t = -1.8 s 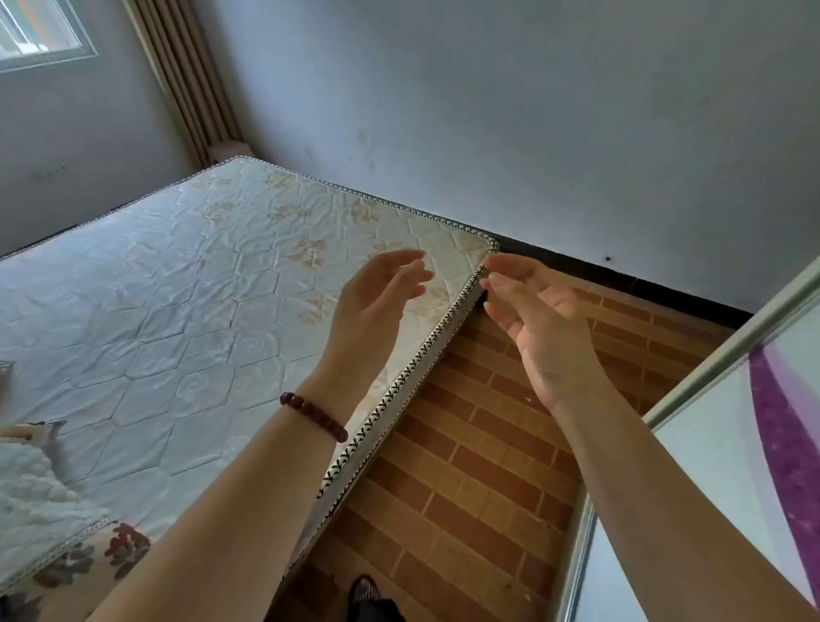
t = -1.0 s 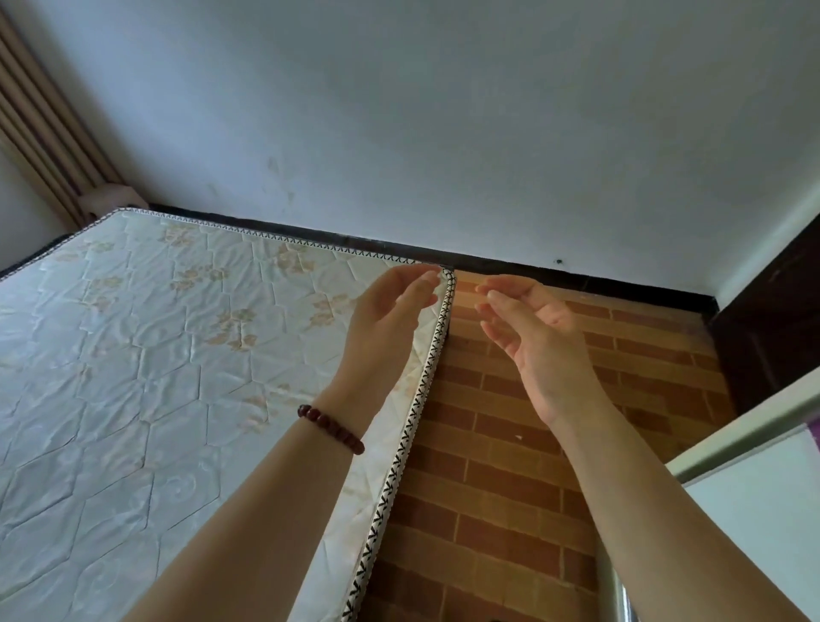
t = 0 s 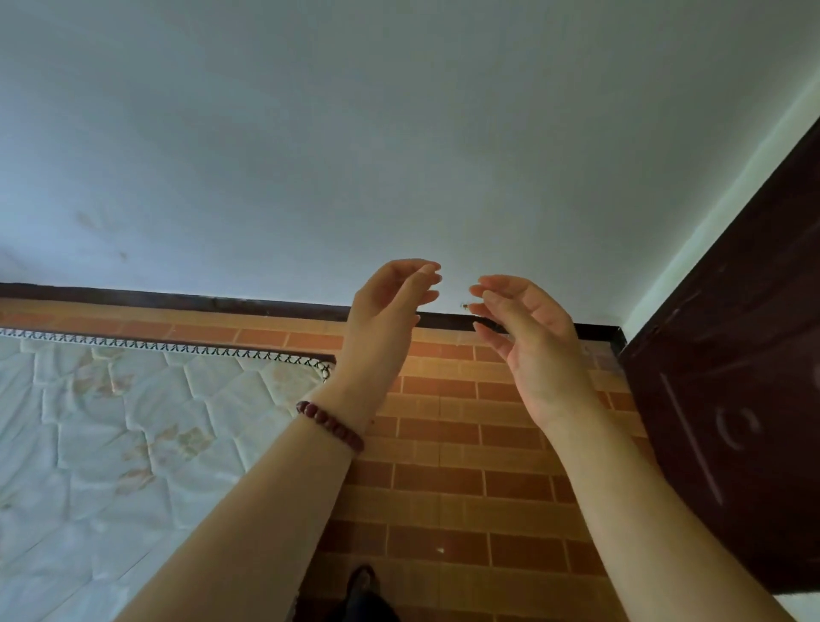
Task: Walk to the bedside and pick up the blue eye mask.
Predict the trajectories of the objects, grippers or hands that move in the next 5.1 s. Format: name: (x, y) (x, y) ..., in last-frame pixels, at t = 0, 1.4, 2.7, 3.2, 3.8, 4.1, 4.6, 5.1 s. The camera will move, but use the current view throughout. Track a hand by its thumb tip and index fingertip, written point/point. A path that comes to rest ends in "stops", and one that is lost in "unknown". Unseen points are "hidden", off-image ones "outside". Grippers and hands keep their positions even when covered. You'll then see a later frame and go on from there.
left hand: (429, 265)/(443, 264) (360, 54)/(366, 57) (100, 60)/(109, 61) outside/(1, 67) outside outside outside outside
right hand: (481, 291)/(478, 282) (383, 59)/(380, 53) (124, 60)/(118, 56) (17, 64)/(9, 57) outside outside outside outside

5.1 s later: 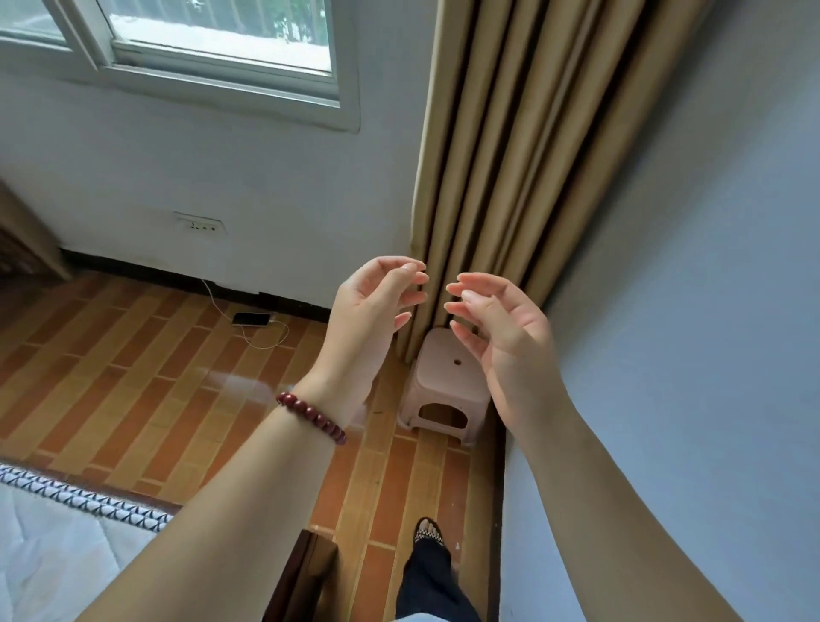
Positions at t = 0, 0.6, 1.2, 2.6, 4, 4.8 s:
left hand: (413, 262)/(430, 267) (300, 143)/(316, 148) (77, 87)/(92, 90) outside outside outside
right hand: (461, 293)/(456, 279) (334, 142)/(329, 132) (113, 99)/(102, 89) outside outside outside

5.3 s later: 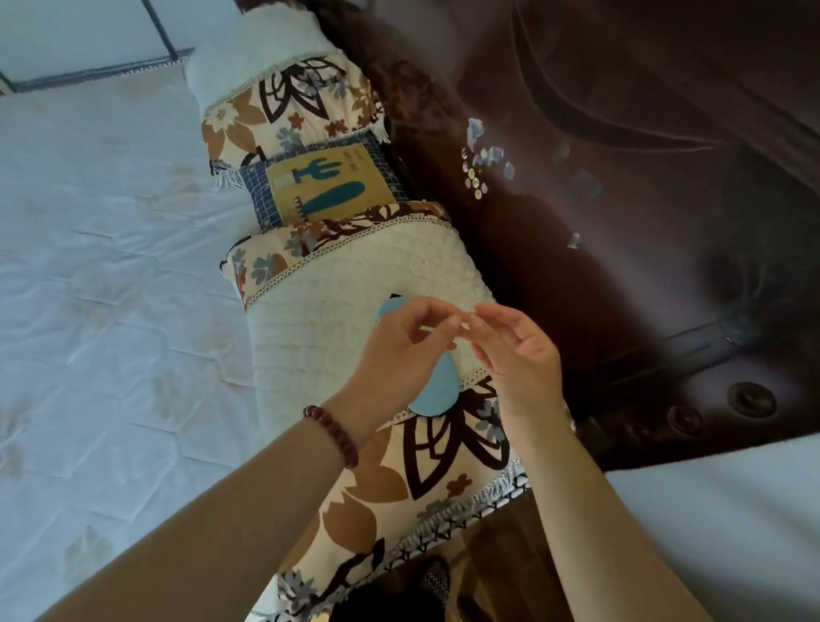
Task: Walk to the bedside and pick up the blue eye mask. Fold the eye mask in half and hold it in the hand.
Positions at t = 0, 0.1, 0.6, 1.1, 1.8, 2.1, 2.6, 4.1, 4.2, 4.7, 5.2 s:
blue eye mask: (433, 372) (433, 372) (410, 355) (408, 365) (415, 375) (420, 364) (413, 365) (403, 370) (408, 364) (407, 357) (411, 375)
left hand: (459, 312)/(473, 317) (451, 317)/(460, 325) (408, 360)/(384, 331) (406, 369)/(391, 337) (403, 363)/(404, 353) (407, 350)/(402, 333) (393, 356)/(388, 351) (386, 338)/(385, 352) (391, 346)/(381, 338) (410, 387)/(402, 348) (403, 383)/(386, 367)
right hand: (465, 317)/(472, 307) (445, 318)/(453, 309) (421, 341)/(428, 331) (426, 356)/(435, 333) (417, 366)/(429, 348) (430, 348)/(433, 346) (418, 359)/(416, 366) (420, 340)/(419, 349) (423, 339)/(429, 342) (408, 365)/(416, 338) (423, 363)/(433, 357)

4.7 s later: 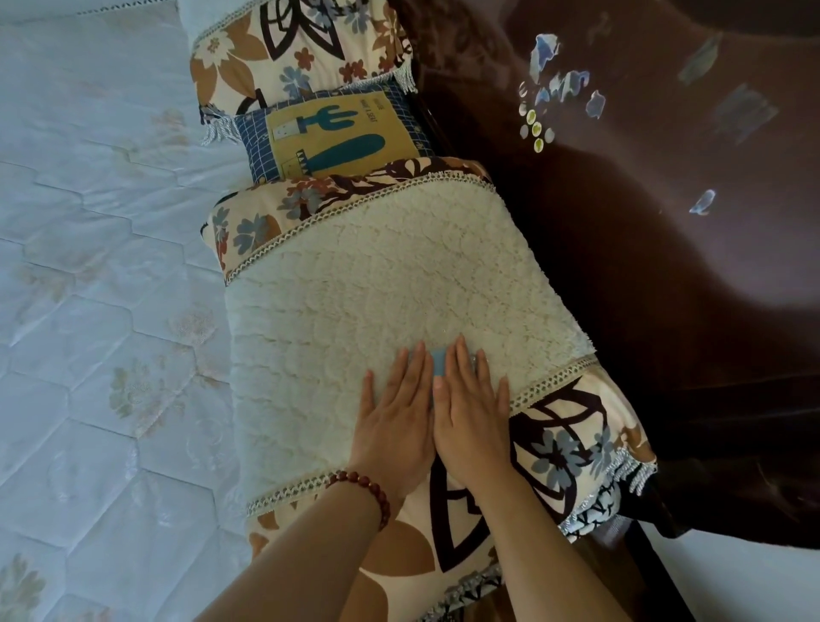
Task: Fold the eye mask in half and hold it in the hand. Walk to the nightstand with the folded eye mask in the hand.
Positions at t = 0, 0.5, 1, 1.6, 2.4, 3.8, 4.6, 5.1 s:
blue eye mask: (438, 363) (443, 390) (498, 425) outside hidden hidden hidden hidden
left hand: (441, 406)/(432, 350) (434, 402)/(409, 375) (436, 336)/(450, 409) unknown
right hand: (440, 375)/(451, 337) (463, 374)/(475, 364) (529, 384)/(529, 380) (581, 450)/(451, 427) unknown

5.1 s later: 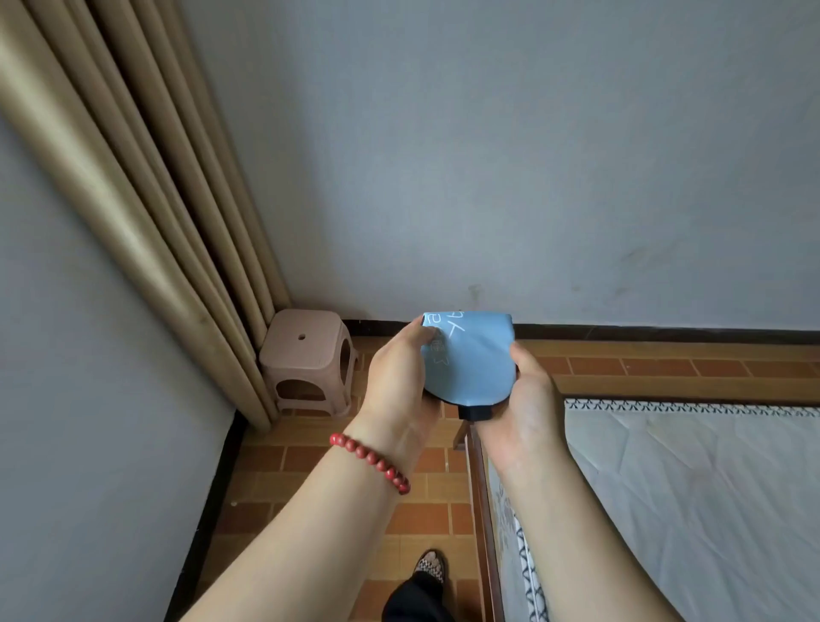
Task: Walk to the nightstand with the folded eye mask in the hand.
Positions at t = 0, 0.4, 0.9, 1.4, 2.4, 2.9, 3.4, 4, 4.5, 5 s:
blue eye mask: (469, 358) (460, 243) (449, 133) (502, 122) (657, 116) (783, 142) outside outside outside outside
left hand: (441, 336)/(452, 321) (437, 222)/(443, 215) (427, 108)/(440, 112) (489, 97)/(495, 109) (660, 97)/(665, 94) (789, 119)/(790, 135) outside outside outside outside
right hand: (493, 345)/(467, 340) (482, 232)/(464, 235) (465, 126)/(454, 122) (520, 114)/(508, 119) (679, 112)/(670, 115) (808, 137)/(801, 143) outside outside outside outside

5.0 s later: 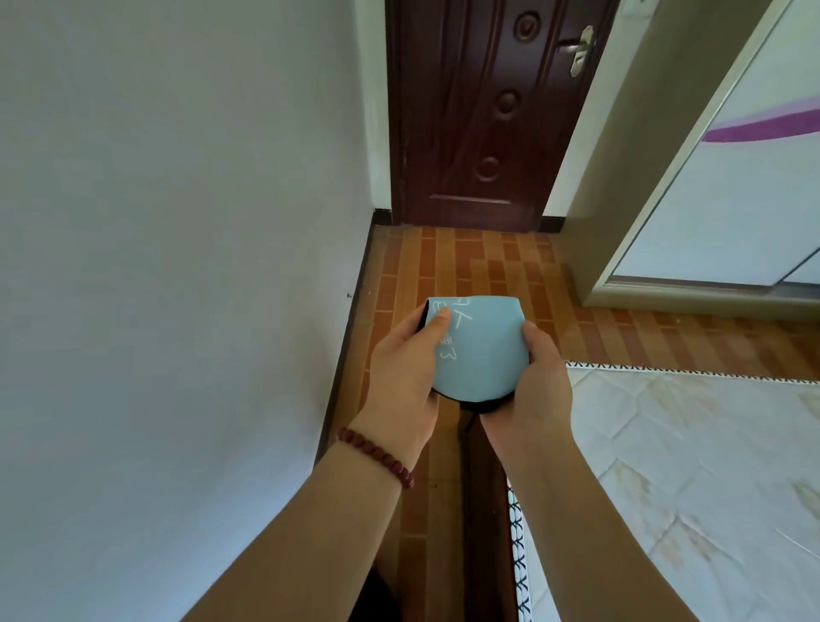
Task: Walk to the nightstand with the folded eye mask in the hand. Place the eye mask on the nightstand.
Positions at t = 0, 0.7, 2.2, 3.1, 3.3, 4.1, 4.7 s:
blue eye mask: (477, 348) (440, 161) (653, 79) outside outside outside outside
left hand: (446, 309)/(448, 303) (430, 137)/(432, 138) (662, 53)/(661, 70) outside outside outside outside
right hand: (513, 322)/(500, 320) (457, 145)/(450, 153) (669, 71)/(661, 78) outside outside outside outside

